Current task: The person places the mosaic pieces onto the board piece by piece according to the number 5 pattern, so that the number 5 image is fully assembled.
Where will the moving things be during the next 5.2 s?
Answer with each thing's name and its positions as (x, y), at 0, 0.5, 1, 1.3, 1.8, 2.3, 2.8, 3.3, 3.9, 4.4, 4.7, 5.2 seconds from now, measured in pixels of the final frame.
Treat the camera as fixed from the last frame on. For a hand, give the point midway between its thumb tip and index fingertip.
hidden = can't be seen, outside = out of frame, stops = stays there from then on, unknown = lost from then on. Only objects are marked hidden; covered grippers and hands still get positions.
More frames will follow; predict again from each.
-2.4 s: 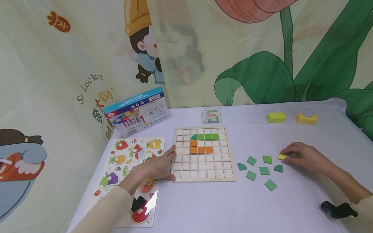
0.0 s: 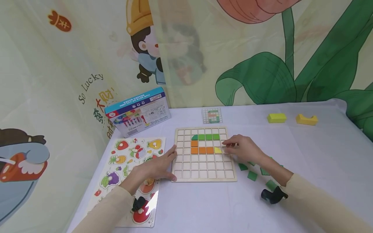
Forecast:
green square tile: (252, 161) (252, 161) (252, 161) (253, 161) (250, 158) (226, 158) (219, 157) stops
right hand: (224, 148) (252, 157) (254, 163) (252, 163) (250, 160) (226, 159) (219, 159) (219, 159) (225, 155) (252, 157) (263, 167) (266, 173)

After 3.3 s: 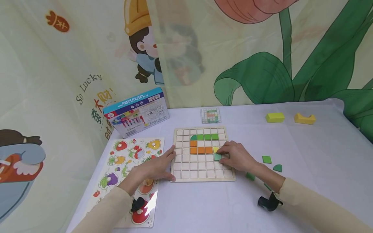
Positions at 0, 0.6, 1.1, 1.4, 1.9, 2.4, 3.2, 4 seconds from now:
green square tile: (264, 171) (264, 171) (264, 171) (264, 171) (264, 170) (245, 160) (219, 164) (218, 164)
right hand: (218, 159) (224, 154) (251, 157) (262, 167) (265, 172) (247, 163) (220, 166) (234, 155)

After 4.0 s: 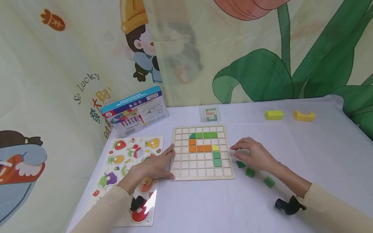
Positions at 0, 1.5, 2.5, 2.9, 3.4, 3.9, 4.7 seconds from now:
dark green quarter-circle tile: (241, 164) (239, 164) (218, 171) stops
right hand: (233, 153) (239, 166) (218, 172) (218, 173) (218, 173) (234, 163) (270, 160)

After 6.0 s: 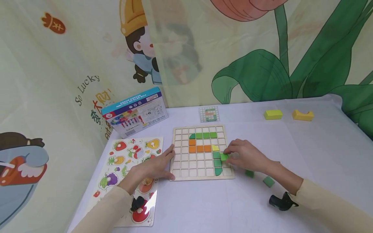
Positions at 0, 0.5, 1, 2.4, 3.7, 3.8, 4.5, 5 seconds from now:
lime green square tile: (224, 157) (197, 165) (193, 164) stops
green square tile: (249, 173) (249, 173) (249, 173) (249, 173) (236, 165) (231, 165) (209, 171) (210, 172)
right hand: (225, 159) (197, 166) (193, 166) (243, 166) (238, 168) (232, 167) (210, 174) (212, 173)

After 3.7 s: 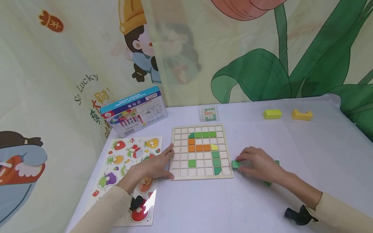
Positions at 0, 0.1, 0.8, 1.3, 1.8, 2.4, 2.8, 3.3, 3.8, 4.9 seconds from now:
green square tile: (235, 164) (230, 165) (209, 171) stops
green square tile: (268, 183) (268, 183) (268, 183) (268, 183) (268, 183) (268, 183) (268, 180) (262, 178) (229, 171) (201, 172)
right hand: (237, 167) (231, 167) (209, 173) (211, 173) (213, 171) (255, 176) (266, 182) (262, 180) (229, 173) (201, 174)

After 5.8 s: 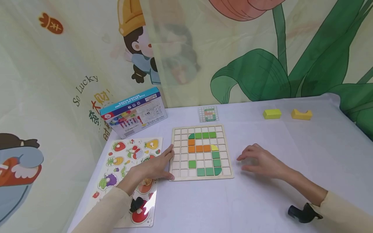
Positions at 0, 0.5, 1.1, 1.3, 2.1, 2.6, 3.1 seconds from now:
dark green quarter-circle tile: (275, 163) (275, 162) (273, 162) (266, 160) (198, 168) (193, 171) (192, 171)
right hand: (239, 166) (275, 167) (274, 164) (267, 162) (198, 168) (192, 170) (192, 173)

